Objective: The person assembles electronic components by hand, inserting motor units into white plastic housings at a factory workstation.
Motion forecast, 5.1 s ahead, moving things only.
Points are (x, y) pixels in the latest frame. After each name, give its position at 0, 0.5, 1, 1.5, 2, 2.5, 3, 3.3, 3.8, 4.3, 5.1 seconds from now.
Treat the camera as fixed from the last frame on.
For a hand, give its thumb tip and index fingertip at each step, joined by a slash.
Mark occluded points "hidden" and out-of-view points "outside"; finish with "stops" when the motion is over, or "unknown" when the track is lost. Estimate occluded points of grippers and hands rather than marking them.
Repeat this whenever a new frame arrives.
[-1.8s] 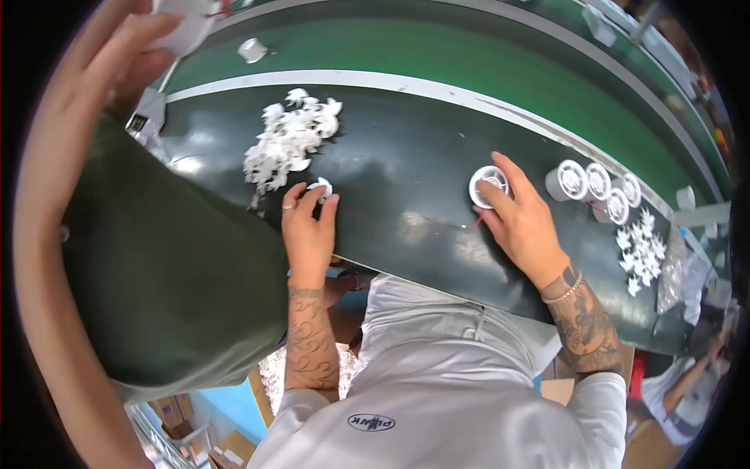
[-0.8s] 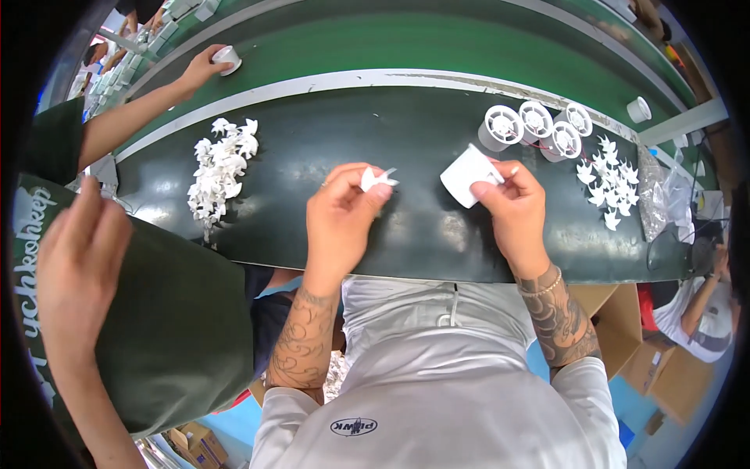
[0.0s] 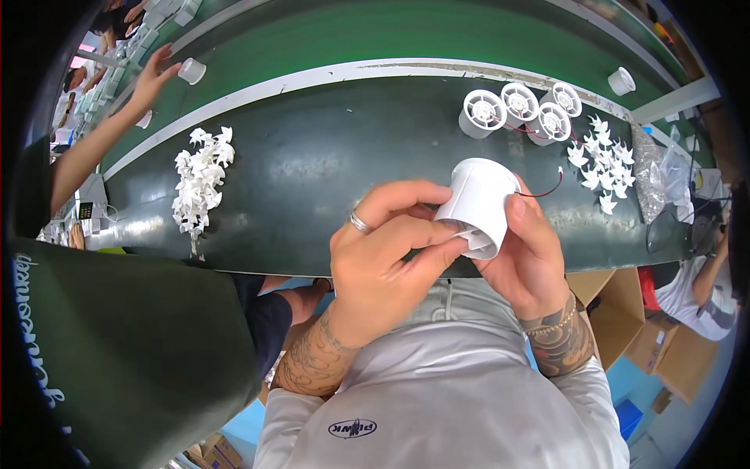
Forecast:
white cylindrical fan housing: (478, 206) (469, 230) (524, 266) (656, 262) (695, 205) hidden hidden hidden hidden hidden hidden
white cylindrical fan housing: (621, 81) (621, 81) (621, 81) (621, 81) (621, 81) (581, 55) (565, 187) (518, 189) (500, 220) (506, 236) (515, 228)
small white fan impeller: hidden hidden hidden hidden hidden hidden (242, 191) (246, 208) (488, 242) (488, 260) (506, 261)
left hand: (452, 241)/(446, 227) (440, 246)/(402, 252) (481, 275)/(495, 232) (481, 237)/(493, 202) (423, 218)/(425, 197) (256, 202)/(240, 194) (248, 199)/(237, 196) (254, 210)/(243, 202) (462, 245)/(469, 225) (469, 261)/(467, 245) (489, 255)/(455, 232)
right hand: (520, 192)/(472, 165) (478, 233)/(492, 227) (529, 259)/(529, 257) (652, 262)/(655, 269) (677, 199)/(684, 187) (585, 58)/(590, 51) (579, 199)/(582, 181) (503, 211)/(518, 190) (535, 193)/(489, 183) (538, 218)/(487, 194) (526, 226)/(505, 212)

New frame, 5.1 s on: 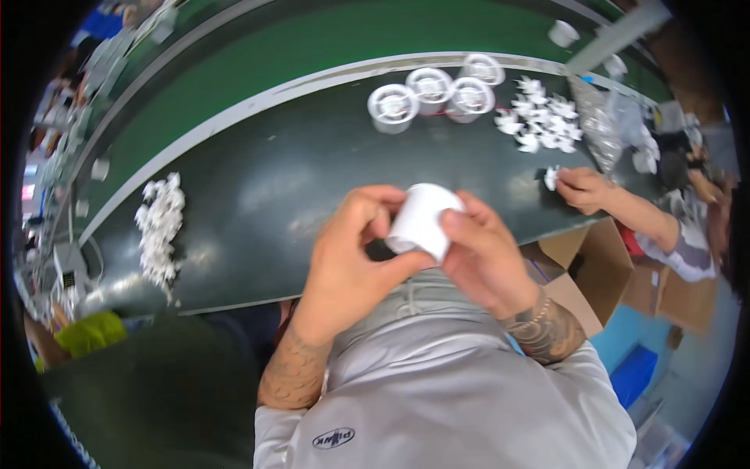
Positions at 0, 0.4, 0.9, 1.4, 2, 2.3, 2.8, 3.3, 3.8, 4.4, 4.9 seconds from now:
white cylindrical fan housing: (424, 222) (459, 230) (478, 229) (648, 209) hidden hidden hidden hidden hidden hidden hidden
white cylindrical fan housing: (564, 34) (564, 34) (564, 34) (564, 34) (531, 22) (531, 22) (518, 148) (446, 202) (476, 186) (423, 217) (414, 228)
small white fan impeller: (442, 251) (453, 249) (468, 242) hidden hidden hidden hidden hidden hidden hidden hidden
small white fan impeller: hidden hidden hidden hidden hidden hidden (175, 217) (195, 231) (197, 241) (428, 240) (416, 251)
left hand: (422, 250)/(379, 235) (453, 256)/(438, 196) (468, 244)/(465, 179) (350, 211)/(341, 182) (339, 214)/(337, 202) (218, 235)/(202, 228) (186, 219)/(180, 219) (205, 234)/(188, 227) (205, 233)/(196, 225) (417, 245)/(421, 226) (414, 257)/(396, 249)
right hand: (452, 213)/(431, 203) (482, 214)/(445, 211) (502, 213)/(471, 208) (645, 203)/(650, 211) (529, 37)/(534, 30) (536, 23)/(544, 17) (555, 152)/(536, 131) (443, 200)/(440, 189) (465, 184)/(460, 172) (468, 185)/(422, 180) (464, 198)/(416, 184)

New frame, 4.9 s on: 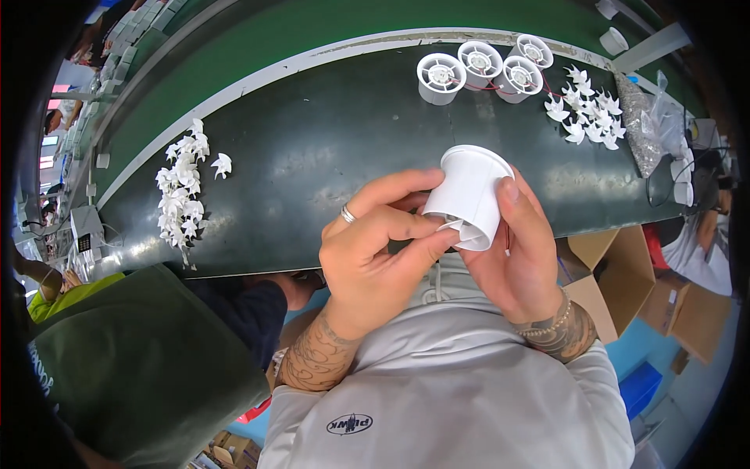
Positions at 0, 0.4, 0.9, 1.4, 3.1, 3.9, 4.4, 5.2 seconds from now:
white cylindrical fan housing: (469, 197) (462, 205) (459, 209) (669, 202) hidden hidden hidden hidden
white cylindrical fan housing: (613, 41) (613, 41) (613, 41) (613, 41) (494, 139) (479, 188) (497, 189) (548, 204)
small white fan impeller: (221, 165) (221, 165) (221, 165) (221, 165) (390, 177) (468, 216) hidden hidden
left hand: (454, 234)/(436, 224) (453, 231)/(413, 233) (461, 227)/(443, 183) (332, 189)/(318, 162) (388, 190)/(380, 167) (458, 228)/(445, 218) (480, 214)/(423, 208) (508, 219)/(511, 204)
right hand: (514, 176)/(461, 156) (505, 195)/(496, 200) (501, 173)/(449, 171) (654, 198)/(662, 202) (534, 114)/(488, 104) (523, 165)/(476, 159) (534, 187)/(511, 178) (566, 199)/(537, 183)

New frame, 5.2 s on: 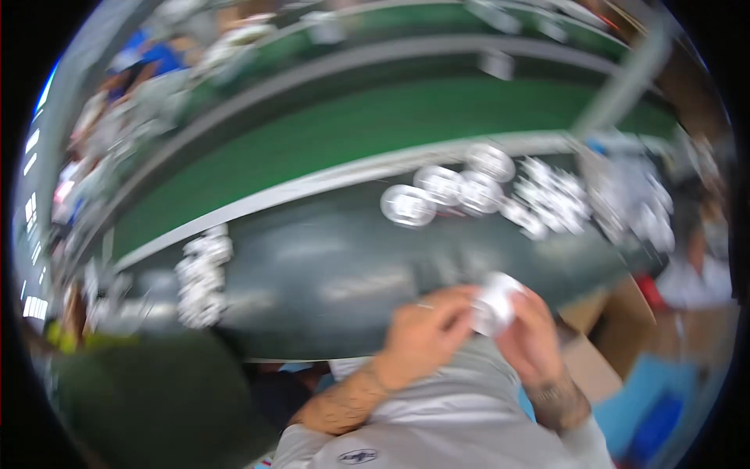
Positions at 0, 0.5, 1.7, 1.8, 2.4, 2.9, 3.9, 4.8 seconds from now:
white cylindrical fan housing: (496, 304) (482, 272) (465, 286) (461, 287) (460, 277) (461, 279) (635, 241) hidden
white cylindrical fan housing: (497, 64) (497, 64) (497, 64) (497, 64) (497, 64) (497, 64) (497, 64) (345, 63)
small white fan impeller: hidden (455, 293) (440, 312) hidden hidden hidden hidden hidden
left hand: (468, 317)/(469, 305) (463, 310)/(455, 283) (453, 340)/(439, 303) (464, 341)/(446, 301) (445, 331)/(435, 284) (459, 335)/(445, 287) (378, 302)/(378, 286) (321, 303)/(323, 300)
right hand: (518, 293)/(494, 282) (505, 264)/(484, 258) (485, 284)/(474, 282) (482, 284)/(473, 287) (483, 274)/(470, 272) (490, 276)/(481, 273) (623, 245)/(639, 239) (372, 46)/(360, 56)

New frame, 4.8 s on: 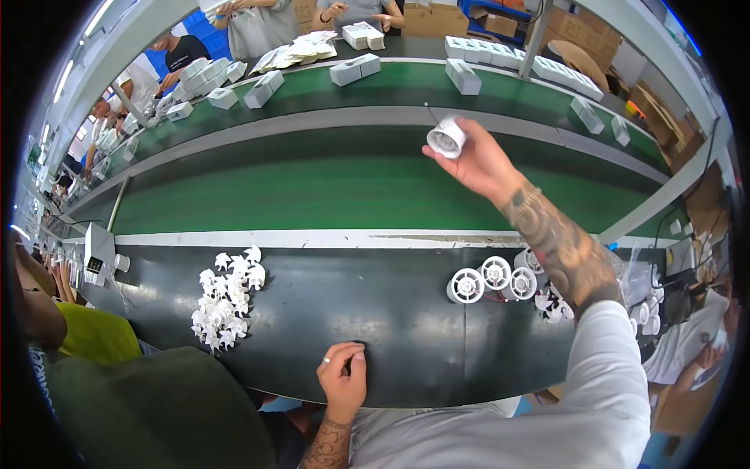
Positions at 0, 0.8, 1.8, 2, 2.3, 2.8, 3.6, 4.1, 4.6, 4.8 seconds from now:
white cylindrical fan housing: (446, 138) (440, 396) (453, 373) (442, 379) (439, 396) (452, 395) (351, 224) stops
white cylindrical fan housing: (465, 286) (465, 286) (465, 286) (465, 286) (465, 286) (465, 286) (465, 286) (423, 314) (451, 301) (443, 308)
small white fan impeller: hidden hidden hidden hidden hidden hidden hidden (259, 324) (298, 327) (426, 345)
left hand: (357, 353)/(360, 350) (411, 369)/(436, 343) (441, 375)/(434, 351) (455, 377)/(450, 354) (457, 379)/(449, 349) (460, 380)/(449, 369) (328, 308)/(317, 291) (269, 328)/(254, 326) (302, 330)/(295, 320) (413, 347)/(415, 336)
right hand: (460, 121)/(443, 125) (447, 388)/(461, 356) (481, 338)/(465, 325) (479, 348)/(469, 332) (485, 353)/(478, 343) (474, 365)/(471, 352) (484, 315)/(489, 281) (435, 324)/(433, 310) (456, 299)/(443, 283) (466, 292)/(437, 286)

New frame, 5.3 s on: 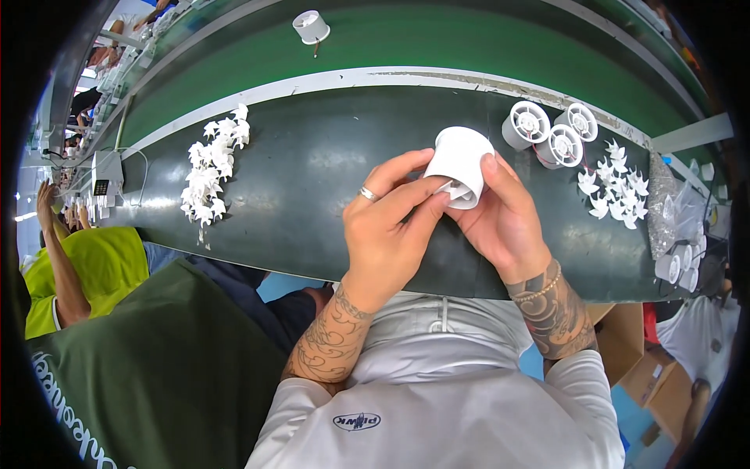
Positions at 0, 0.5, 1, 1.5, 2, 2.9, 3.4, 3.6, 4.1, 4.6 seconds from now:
white cylindrical fan housing: (458, 168) (458, 173) (460, 172) (461, 172) (450, 175) (430, 201) (642, 266) (652, 260) stops
white cylindrical fan housing: (525, 125) (525, 125) (525, 125) (525, 125) (525, 125) (525, 125) (525, 125) (525, 125) (508, 122) (446, 159)
small white fan impeller: hidden hidden hidden hidden hidden hidden hidden hidden (218, 205) (245, 201)
left hand: (442, 196)/(442, 178) (441, 206)/(433, 198) (444, 204)/(436, 196) (449, 194)/(422, 194) (454, 201)/(423, 144) (428, 217)/(415, 153) (393, 216)/(392, 189) (391, 223)/(392, 199) (251, 211)/(232, 201) (255, 202)/(242, 194)
right hand: (493, 151)/(452, 139) (494, 154)/(449, 143) (494, 155)/(451, 143) (491, 159)/(458, 143) (480, 153)/(442, 146) (445, 200)/(450, 191) (627, 278)/(645, 275) (624, 257)/(651, 242) (511, 139)/(516, 107) (452, 176)/(456, 155)

